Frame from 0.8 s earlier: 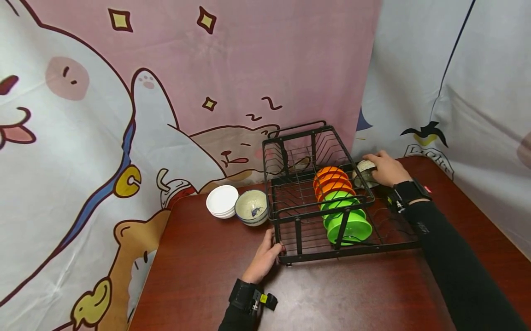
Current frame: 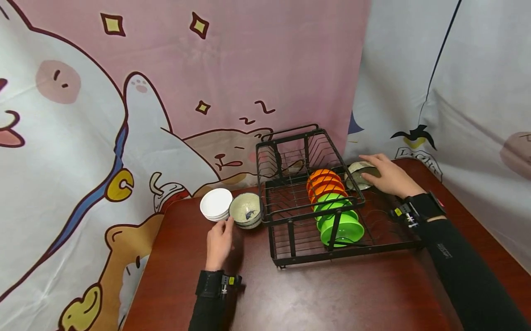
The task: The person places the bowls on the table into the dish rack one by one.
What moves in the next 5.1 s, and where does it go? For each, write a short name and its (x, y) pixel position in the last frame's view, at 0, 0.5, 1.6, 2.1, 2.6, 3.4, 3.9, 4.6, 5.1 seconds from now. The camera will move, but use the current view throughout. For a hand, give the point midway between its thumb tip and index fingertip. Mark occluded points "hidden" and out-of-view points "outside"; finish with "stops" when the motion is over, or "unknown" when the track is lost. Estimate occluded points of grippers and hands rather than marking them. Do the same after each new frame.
beige ceramic bowl with blue rim: (246, 209) (245, 208) (221, 182) (221, 156) (279, 154) (289, 152) (346, 134) (378, 140) (376, 158)
left hand: (232, 227) (231, 222) (199, 196) (195, 172) (246, 166) (259, 173) (238, 210) (237, 247) (238, 248)
right hand: (362, 166) (369, 176) (379, 134) (359, 117) (284, 138) (295, 139) (349, 122) (383, 130) (384, 147)

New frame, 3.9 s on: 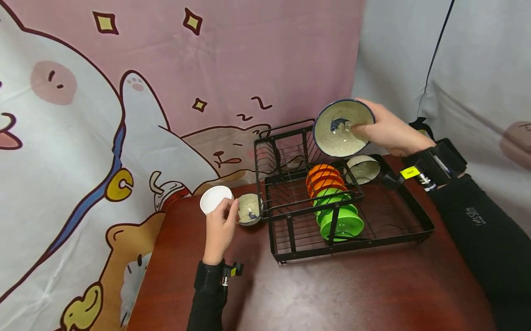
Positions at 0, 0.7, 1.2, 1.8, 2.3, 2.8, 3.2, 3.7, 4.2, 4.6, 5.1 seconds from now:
beige ceramic bowl with blue rim: (344, 129) (376, 134) (374, 152) (364, 170) (364, 174) (365, 176) stops
left hand: (237, 207) (237, 244) (239, 245) (238, 244) (238, 244) (238, 244) (239, 244) (238, 245) (232, 236) (230, 218) (237, 218)
right hand: (346, 117) (381, 123) (383, 141) (369, 166) (367, 172) (366, 170) (367, 168) (364, 172) (366, 173) (363, 152) (370, 149)

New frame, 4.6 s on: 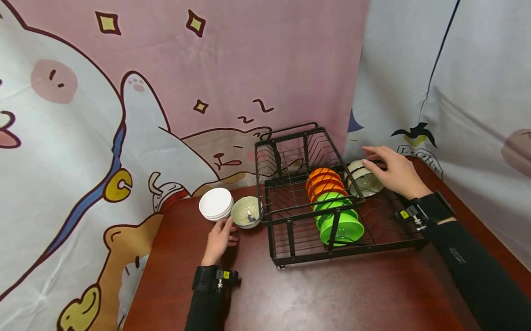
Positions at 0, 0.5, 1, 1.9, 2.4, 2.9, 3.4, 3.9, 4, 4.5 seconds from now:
beige ceramic bowl with blue rim: (247, 212) (247, 213) (243, 211) (220, 177) (252, 148) (285, 158) (294, 160) (334, 134) (356, 127) (385, 147)
left hand: (230, 220) (236, 220) (230, 217) (205, 184) (236, 149) (268, 155) (278, 155) (253, 173) (248, 191) (249, 239)
right hand: (364, 156) (371, 153) (376, 142) (373, 118) (316, 116) (288, 145) (298, 147) (335, 123) (355, 116) (389, 136)

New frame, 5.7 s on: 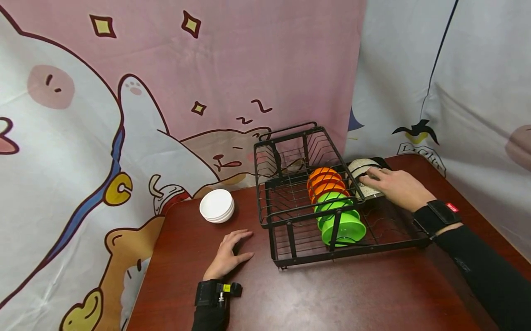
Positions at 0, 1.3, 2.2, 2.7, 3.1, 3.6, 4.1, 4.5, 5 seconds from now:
white bowl: (217, 204) (217, 204) (217, 204) (217, 204) (216, 204) (236, 221) (224, 207) (206, 169) hidden
white bowl: (218, 218) (218, 218) (218, 218) (218, 218) (219, 218) (238, 235) (236, 224) stops
white bowl: (219, 222) (219, 222) (219, 222) (219, 222) (219, 221) (239, 240) stops
left hand: (251, 246) (251, 246) (251, 246) (201, 208) (200, 210) (221, 218) (205, 205) (186, 175) unknown
right hand: (373, 183) (376, 180) (376, 183) (373, 186) (372, 188) (372, 187) (372, 177) (379, 121) unknown

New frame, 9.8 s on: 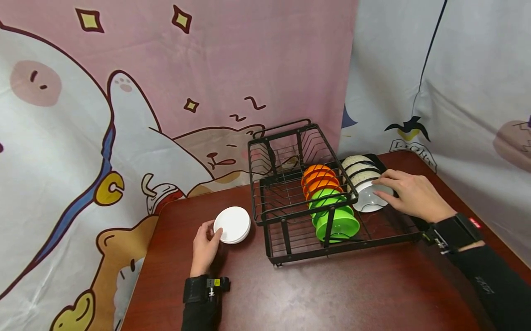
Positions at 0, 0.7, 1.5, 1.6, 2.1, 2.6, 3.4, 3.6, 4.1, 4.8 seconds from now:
white bowl: (231, 224) (224, 220) (225, 156) (244, 152) (284, 160) (287, 159) (335, 142) (359, 135) (379, 138) (383, 191)
left hand: (217, 228) (202, 222) (201, 162) (219, 158) (258, 160) (263, 160) (221, 202) (212, 223) (219, 249) (219, 251)
right hand: (377, 191) (380, 172) (352, 116) (327, 120) (287, 149) (295, 149) (340, 130) (361, 125) (382, 130) (389, 180)

